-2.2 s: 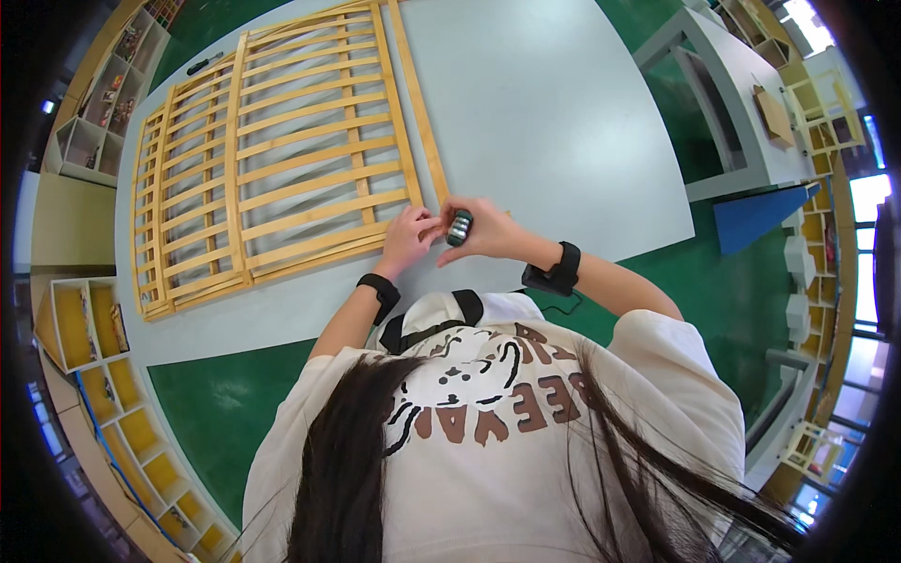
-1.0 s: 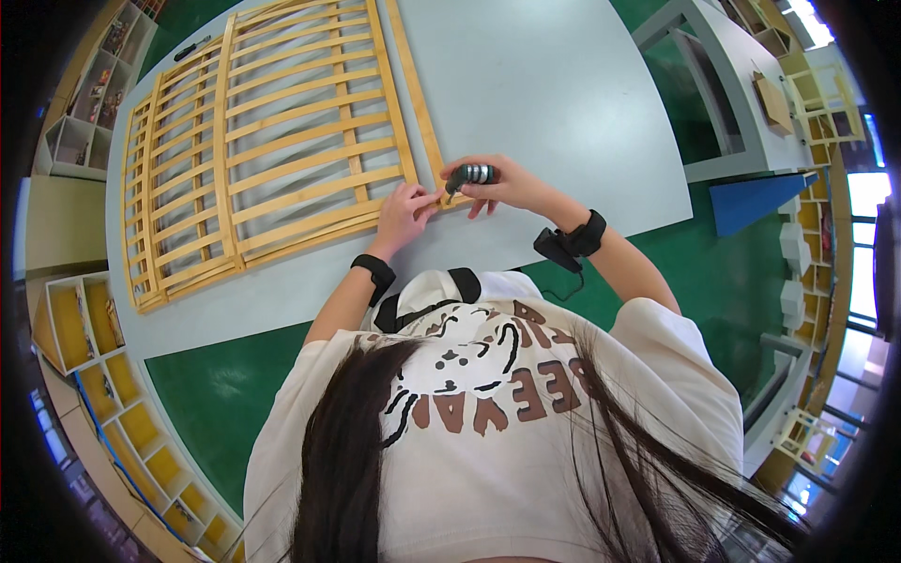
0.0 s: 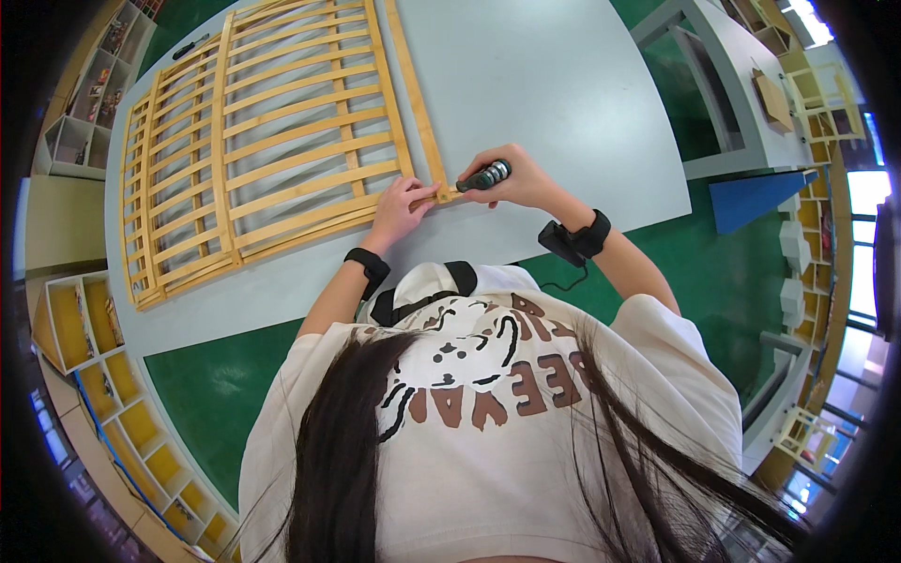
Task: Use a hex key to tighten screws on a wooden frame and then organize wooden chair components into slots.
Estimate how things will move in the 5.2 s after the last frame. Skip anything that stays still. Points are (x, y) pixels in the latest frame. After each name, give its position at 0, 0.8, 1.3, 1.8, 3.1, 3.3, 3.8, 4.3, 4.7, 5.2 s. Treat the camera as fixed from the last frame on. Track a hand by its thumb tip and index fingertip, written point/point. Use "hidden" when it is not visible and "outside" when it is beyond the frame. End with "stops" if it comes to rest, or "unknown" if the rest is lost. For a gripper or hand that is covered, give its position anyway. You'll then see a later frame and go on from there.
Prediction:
dark green folding hex key set: (484, 176) (499, 184) (503, 183) (506, 191) (533, 201) (534, 206) (534, 190) (510, 207) (489, 211) (496, 207)
left hand: (430, 203)/(438, 186) (438, 198)/(439, 194) (432, 199)/(433, 194) (439, 181)/(424, 188) (435, 168)/(436, 163) (436, 166)/(438, 164) (432, 165)/(437, 157) (464, 142)/(473, 153) (462, 151)/(463, 151) (463, 178)/(472, 160)
right hand: (472, 193)/(470, 184) (485, 201)/(483, 189) (490, 200)/(488, 188) (492, 206)/(490, 194) (518, 215)/(519, 202) (519, 218)/(519, 205) (521, 202)/(518, 187) (511, 234)/(501, 217) (499, 233)/(481, 221) (480, 215)/(481, 190)

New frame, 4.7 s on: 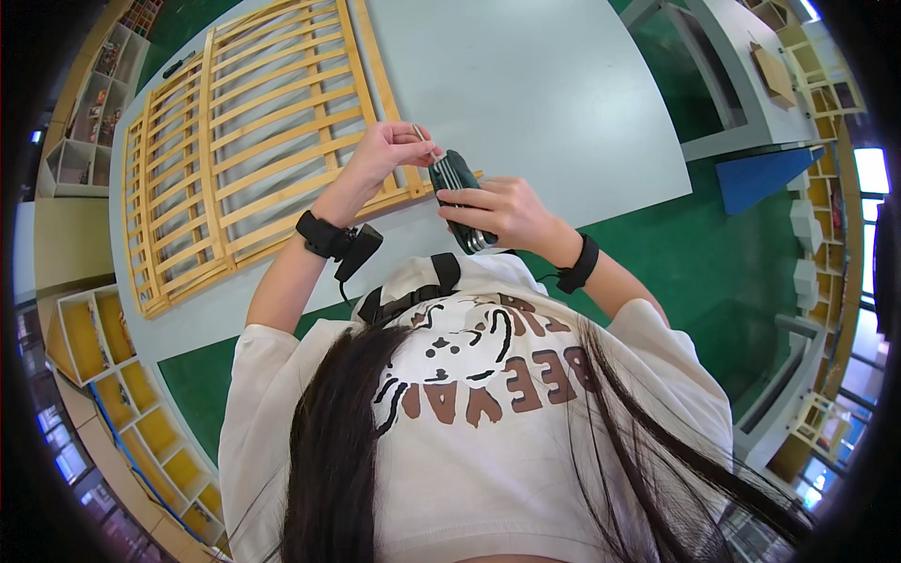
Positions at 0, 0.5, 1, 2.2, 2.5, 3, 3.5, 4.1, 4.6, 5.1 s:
dark green folding hex key set: (462, 201) (470, 197) (469, 185) (444, 190) (446, 203) (446, 208) (480, 141) (476, 117) (475, 126) (475, 128)
left hand: (431, 143)/(434, 142) (436, 170)/(443, 151) (445, 198)/(455, 156) (446, 205)/(438, 185) (429, 211)/(431, 196) (435, 216)/(430, 204) (389, 206)/(376, 183) (317, 282)/(310, 276) (299, 295)/(293, 291) (312, 274)/(308, 270)
right hand: (474, 224)/(452, 213) (454, 207)/(452, 181) (452, 202)/(464, 141) (447, 206)/(452, 187) (450, 213)/(444, 191) (449, 216)/(444, 201) (483, 152)/(478, 139) (494, 137)/(482, 115) (491, 152)/(477, 128) (492, 157)/(479, 134)

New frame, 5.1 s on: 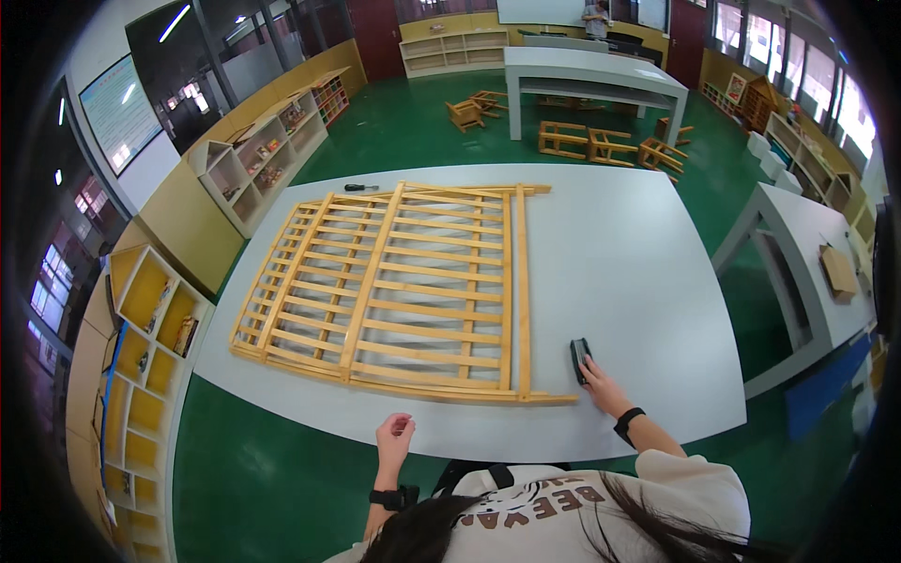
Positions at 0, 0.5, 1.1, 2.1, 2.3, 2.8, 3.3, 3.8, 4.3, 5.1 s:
left hand: (412, 422)/(410, 418) (406, 454)/(405, 452) (407, 463)/(408, 458) (611, 442)/(616, 413) (601, 445)/(605, 422) (624, 459)/(619, 435) (707, 411)/(692, 407) (696, 259)/(692, 258) (677, 197)/(675, 197) (592, 158)/(590, 159)
right hand: (587, 387)/(583, 366) (598, 380)/(588, 363) (636, 456)/(640, 438) outside (687, 542)/(684, 541) (759, 457)/(756, 458) (769, 355)/(766, 357) (754, 285)/(752, 288) (734, 266)/(733, 268) (654, 165)/(654, 168)

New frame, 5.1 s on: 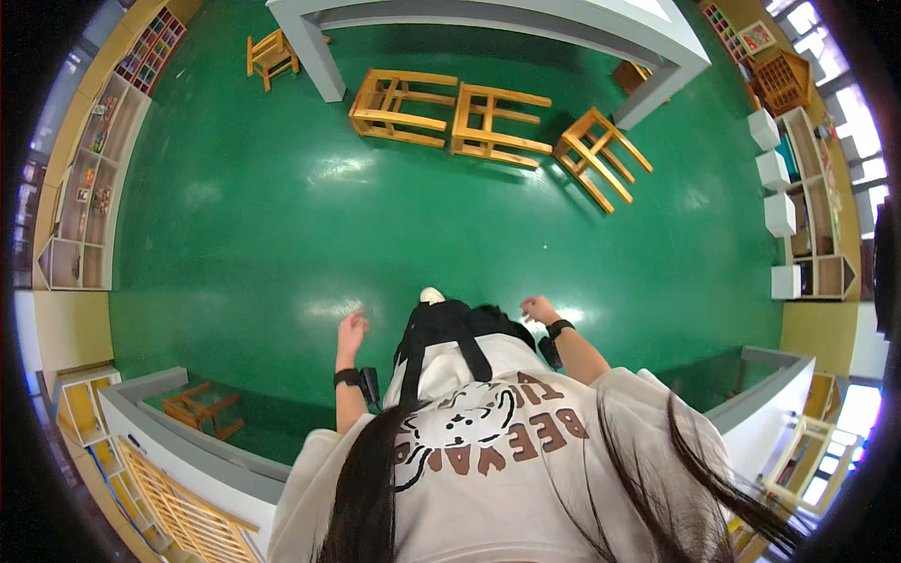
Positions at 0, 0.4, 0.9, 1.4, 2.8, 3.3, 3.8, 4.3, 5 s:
wooden stool: (403, 107) (403, 107) (403, 107) (403, 107) (373, 119) (381, 110) (385, 113) (392, 109) (393, 94)
left hand: (361, 321)/(362, 311) (323, 272)/(325, 267) (292, 243)/(295, 246) (303, 203)/(307, 204) (310, 202)/(310, 204) (310, 190)/(311, 193) (319, 164)/(321, 162) (342, 141)/(343, 140) (375, 113)/(371, 117)
right hand: (523, 304)/(522, 306) (491, 222)/(493, 226) (415, 127)/(419, 131) (390, 125)/(391, 128) (365, 90)/(369, 93) (391, 70)/(391, 81) (391, 70)/(390, 73) (406, 67)/(402, 73) (411, 79)/(414, 85)

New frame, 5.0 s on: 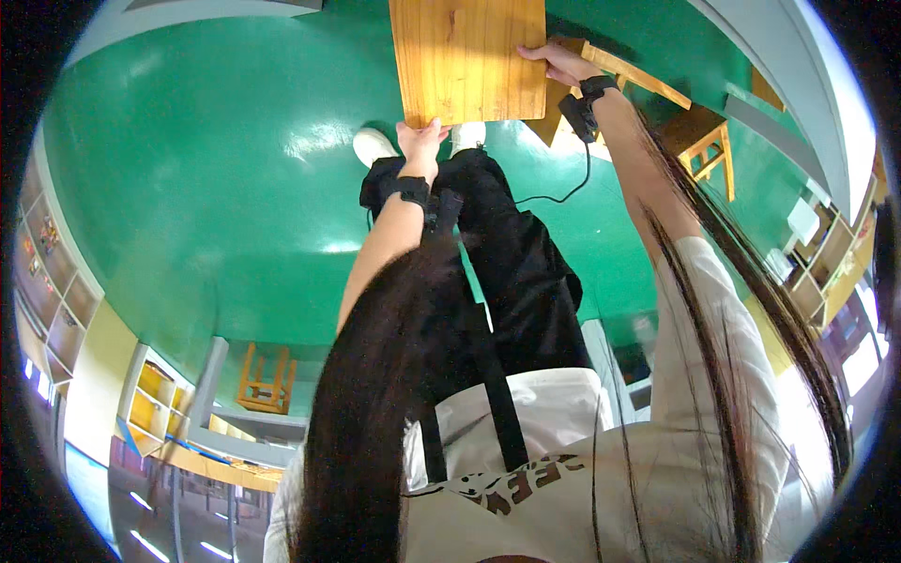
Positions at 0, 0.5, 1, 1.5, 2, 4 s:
wooden stool: (469, 59) (460, 42) (459, 21) outside outside outside
left hand: (439, 116)/(426, 111) (441, 123)/(438, 119) (372, 52)/(363, 50) outside (365, 47)/(363, 48) outside
right hand: (519, 49)/(515, 48) (522, 56)/(554, 14) (495, 55)/(502, 48) (453, 24)/(457, 18) (440, 22)/(450, 30) outside

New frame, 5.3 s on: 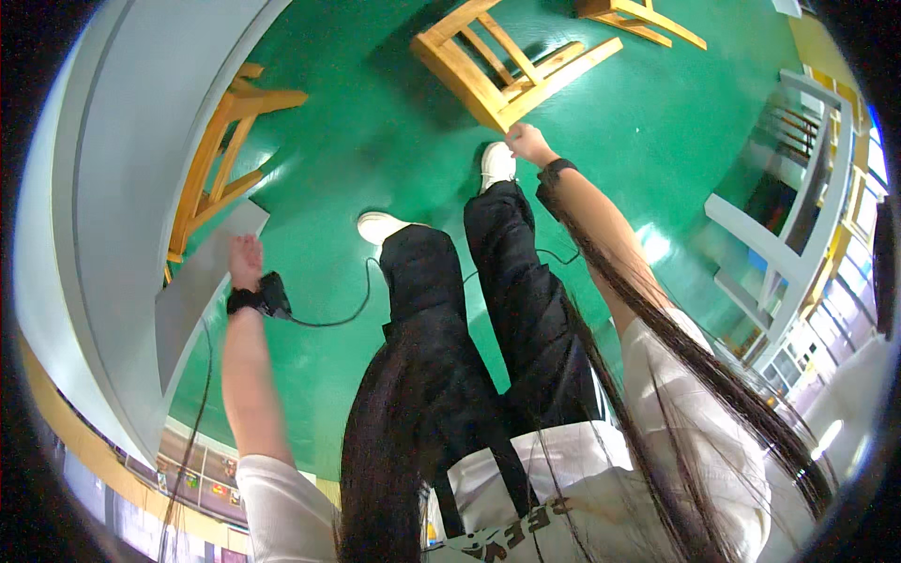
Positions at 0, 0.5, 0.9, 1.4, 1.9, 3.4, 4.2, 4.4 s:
wooden stool: (510, 59) (510, 59) (510, 59) (499, 65) (510, 56) (442, 46) (449, 25) (455, 25)
left hand: (229, 236)/(237, 234) (336, 261)/(333, 254) (386, 284)/(381, 283) (382, 257)/(379, 252) (371, 201)/(371, 199) (387, 59)/(383, 55) outside outside
right hand: (505, 136)/(504, 139) (551, 174)/(548, 171) (536, 151)/(533, 145) (448, 111)/(464, 83) (465, 96)/(489, 83) (506, 30)/(496, 35) (493, 33)/(479, 38) (498, 28)/(483, 35)

